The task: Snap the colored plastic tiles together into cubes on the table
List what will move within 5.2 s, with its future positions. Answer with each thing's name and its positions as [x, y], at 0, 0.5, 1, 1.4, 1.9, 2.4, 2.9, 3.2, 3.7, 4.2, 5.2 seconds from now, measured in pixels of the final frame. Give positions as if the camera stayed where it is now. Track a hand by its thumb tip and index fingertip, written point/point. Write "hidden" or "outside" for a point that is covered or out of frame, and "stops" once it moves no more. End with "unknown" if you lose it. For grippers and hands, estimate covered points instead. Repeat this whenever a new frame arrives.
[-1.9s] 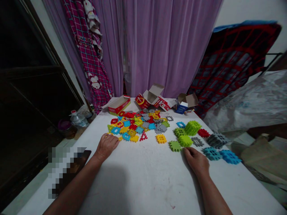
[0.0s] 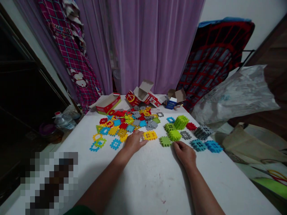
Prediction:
yellow square frame tile: [97, 137] [97, 137] [97, 137] [97, 137] [97, 137] [97, 137] [97, 137] [97, 137] [97, 137] [99, 138] [122, 137]
left hand: [146, 141]/[144, 135] [151, 139]/[148, 133] [152, 140]/[148, 134] [151, 139]/[147, 134] [151, 139]/[147, 134] [150, 139]/[147, 132] [134, 145]/[131, 152] [116, 136]/[116, 141] [116, 136]/[117, 134] [101, 140]/[98, 135] [117, 133]/[120, 131]

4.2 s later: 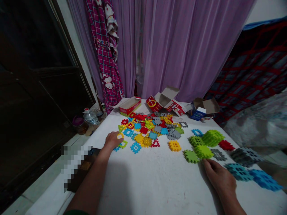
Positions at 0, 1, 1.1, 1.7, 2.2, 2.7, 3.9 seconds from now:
yellow square frame tile: [120, 137] [143, 140] [146, 141] [147, 143] [149, 142] [147, 141] [155, 144]
left hand: [122, 139]/[119, 134] [138, 136]/[141, 134] [137, 137]/[139, 135] [147, 148]/[145, 141] [153, 147]/[145, 142] [144, 144]/[147, 135] [153, 150]/[154, 148]

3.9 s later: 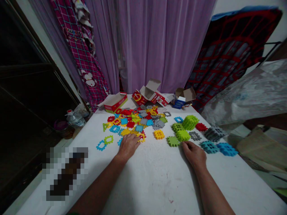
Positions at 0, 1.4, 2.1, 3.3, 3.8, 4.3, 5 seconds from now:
yellow square frame tile: [141, 137] [159, 133] stops
left hand: [139, 142]/[141, 140] [159, 136]/[158, 137] [160, 137]/[159, 136] [151, 139]/[153, 138] [150, 138]/[153, 137] [132, 135]/[135, 134] [118, 126]/[118, 123]

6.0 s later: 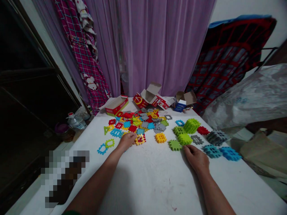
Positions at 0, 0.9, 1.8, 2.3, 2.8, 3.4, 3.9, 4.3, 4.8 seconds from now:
yellow square frame tile: [139, 140] [140, 140] [142, 142] [143, 141] [159, 136] stops
left hand: [136, 136]/[138, 137] [138, 146]/[139, 147] [141, 147]/[137, 145] [140, 147]/[139, 145] [157, 142]/[155, 140] [159, 141]/[157, 140] stops

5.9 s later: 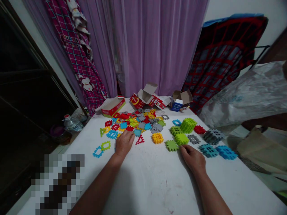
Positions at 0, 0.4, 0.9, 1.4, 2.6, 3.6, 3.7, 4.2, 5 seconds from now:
yellow square frame tile: [107, 129] [107, 129] [107, 130] [109, 129] [134, 141] [138, 141] [137, 141] [137, 141] [156, 136]
left hand: [132, 135]/[134, 135] [107, 132]/[106, 133] [106, 133]/[107, 132] [108, 131]/[107, 132] [130, 145]/[131, 139] [136, 148]/[137, 147] [135, 148]/[136, 147] [136, 147]/[137, 146] [152, 141]/[152, 139]

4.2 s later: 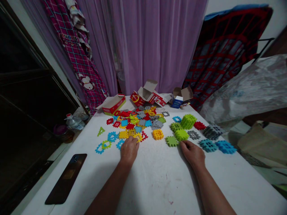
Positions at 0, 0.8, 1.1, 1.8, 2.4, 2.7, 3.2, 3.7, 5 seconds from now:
yellow square frame tile: [138, 137] [156, 132] stops
left hand: [137, 143]/[138, 143] [152, 137]/[152, 136] [156, 136]/[156, 135] [155, 138]/[154, 135] [153, 137]/[152, 138] [147, 139]/[145, 143] [164, 144]/[165, 141] [163, 143]/[164, 139] [124, 139]/[121, 133]

